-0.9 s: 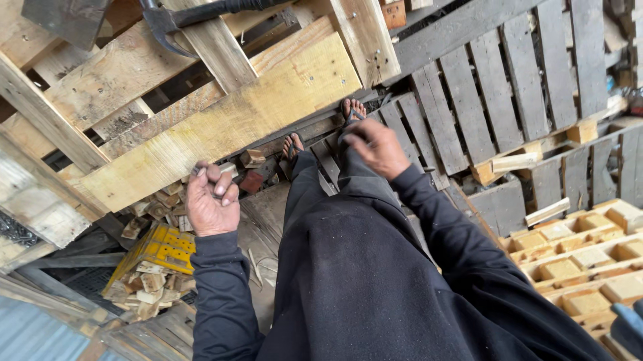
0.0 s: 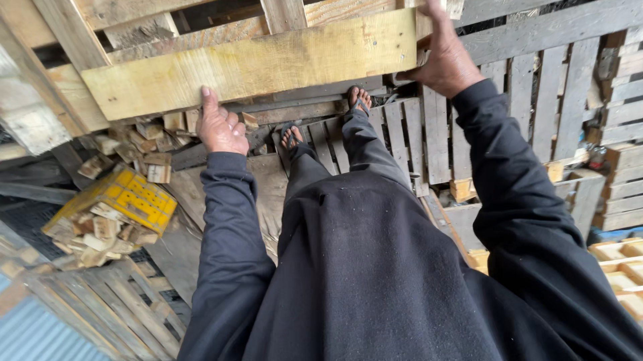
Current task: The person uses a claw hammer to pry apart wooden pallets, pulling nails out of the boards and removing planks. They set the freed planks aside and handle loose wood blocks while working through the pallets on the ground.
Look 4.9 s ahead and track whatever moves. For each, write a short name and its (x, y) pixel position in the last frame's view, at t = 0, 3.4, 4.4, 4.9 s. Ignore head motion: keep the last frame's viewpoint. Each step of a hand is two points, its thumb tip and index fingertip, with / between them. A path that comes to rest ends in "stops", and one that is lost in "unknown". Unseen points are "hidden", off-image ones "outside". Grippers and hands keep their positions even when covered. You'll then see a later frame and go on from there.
yellowish wooden plank: (253, 65) (221, 99) (101, 184) (101, 184)
bunch of metal nails: hidden hidden (243, 122) (240, 105)
left hand: (204, 89)/(215, 101) (250, 71)/(242, 70) (231, 116)/(237, 109) (221, 93)/(238, 93)
right hand: (401, 75)/(424, 2) (287, 86)/(295, 68) outside outside

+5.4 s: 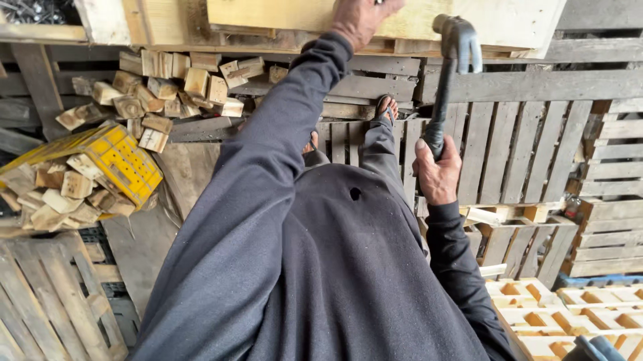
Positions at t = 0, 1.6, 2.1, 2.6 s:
claw hammer with black handle: (444, 85) (521, 61) (470, 89) (463, 65)
right hand: (420, 140)/(425, 143) (482, 131)/(474, 131) (460, 152)/(451, 151) (472, 107)/(466, 112)

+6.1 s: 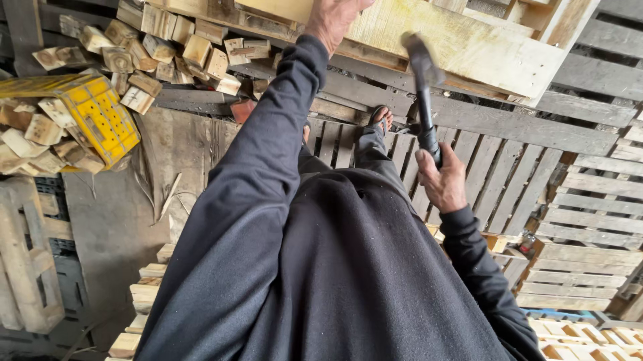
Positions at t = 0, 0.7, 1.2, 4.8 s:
claw hammer with black handle: (425, 108) (431, 111) (418, 112) (484, 36)
left hand: outside (373, 1)/(374, 11) (389, 32)/(389, 24) outside
right hand: (420, 152)/(427, 152) (411, 148)/(411, 151) (402, 147)/(404, 148) (477, 90)/(475, 102)

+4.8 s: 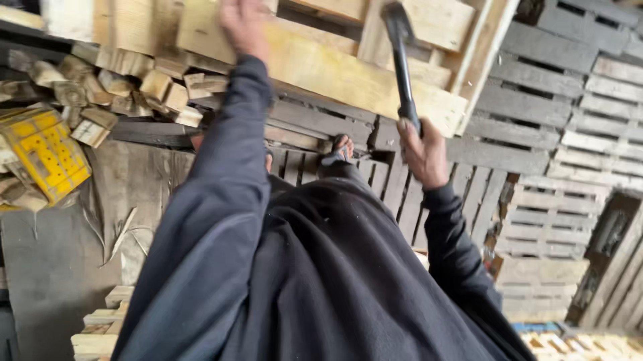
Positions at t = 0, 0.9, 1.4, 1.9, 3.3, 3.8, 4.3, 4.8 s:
claw hammer with black handle: (403, 78) (403, 25) stops
yellowish wooden plank: (323, 70) (323, 70) (339, 73) (340, 73) (333, 77) (319, 67) stops
bunch of metal nails: hidden hidden hidden hidden hidden (230, 111) (297, 99) (314, 81)
right hand: (403, 123)/(405, 133) (278, 120)/(274, 85) (263, 75)/(249, 67) (267, 74)/(255, 65) (255, 84)/(260, 72) (287, 143)/(282, 121) (309, 103)/(309, 100) (330, 82)/(331, 83)

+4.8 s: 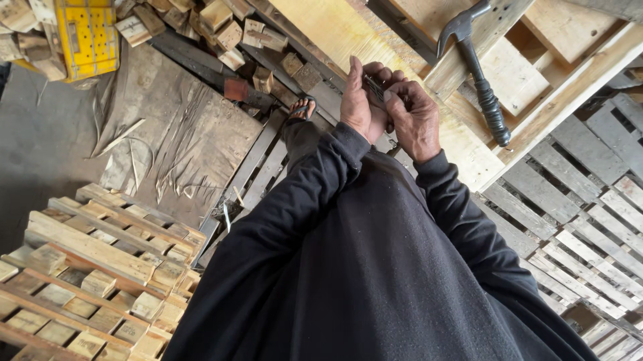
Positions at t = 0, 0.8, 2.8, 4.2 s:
claw hammer with black handle: (476, 72) (471, 74) (359, 93) (355, 134)
bunch of metal nails: (375, 88) (283, 23) hidden (290, 28)
left hand: (348, 58)/(375, 70) (300, 15)/(298, 15) unknown
right hand: (388, 96)/(389, 97) (464, 105)/(488, 96) (337, 127)/(334, 137) (333, 166)/(328, 176)

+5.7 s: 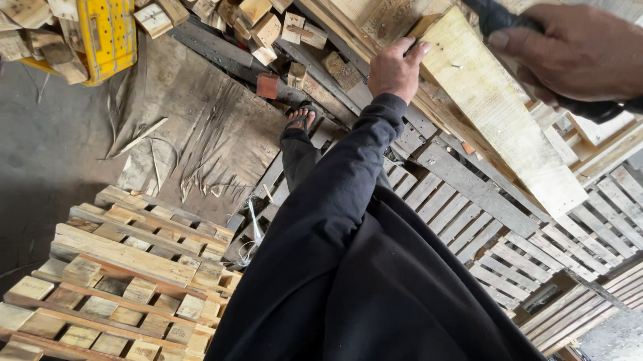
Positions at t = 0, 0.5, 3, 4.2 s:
claw hammer with black handle: (497, 18) (503, 17) (515, 114) (445, 153)
left hand: (428, 44)/(415, 42) (431, 40)/(415, 37) (434, 24)/(421, 25) unknown
right hand: (500, 47)/(523, 75) (503, 46)/(522, 80) (508, 145)/(483, 150) (450, 170)/(448, 166)

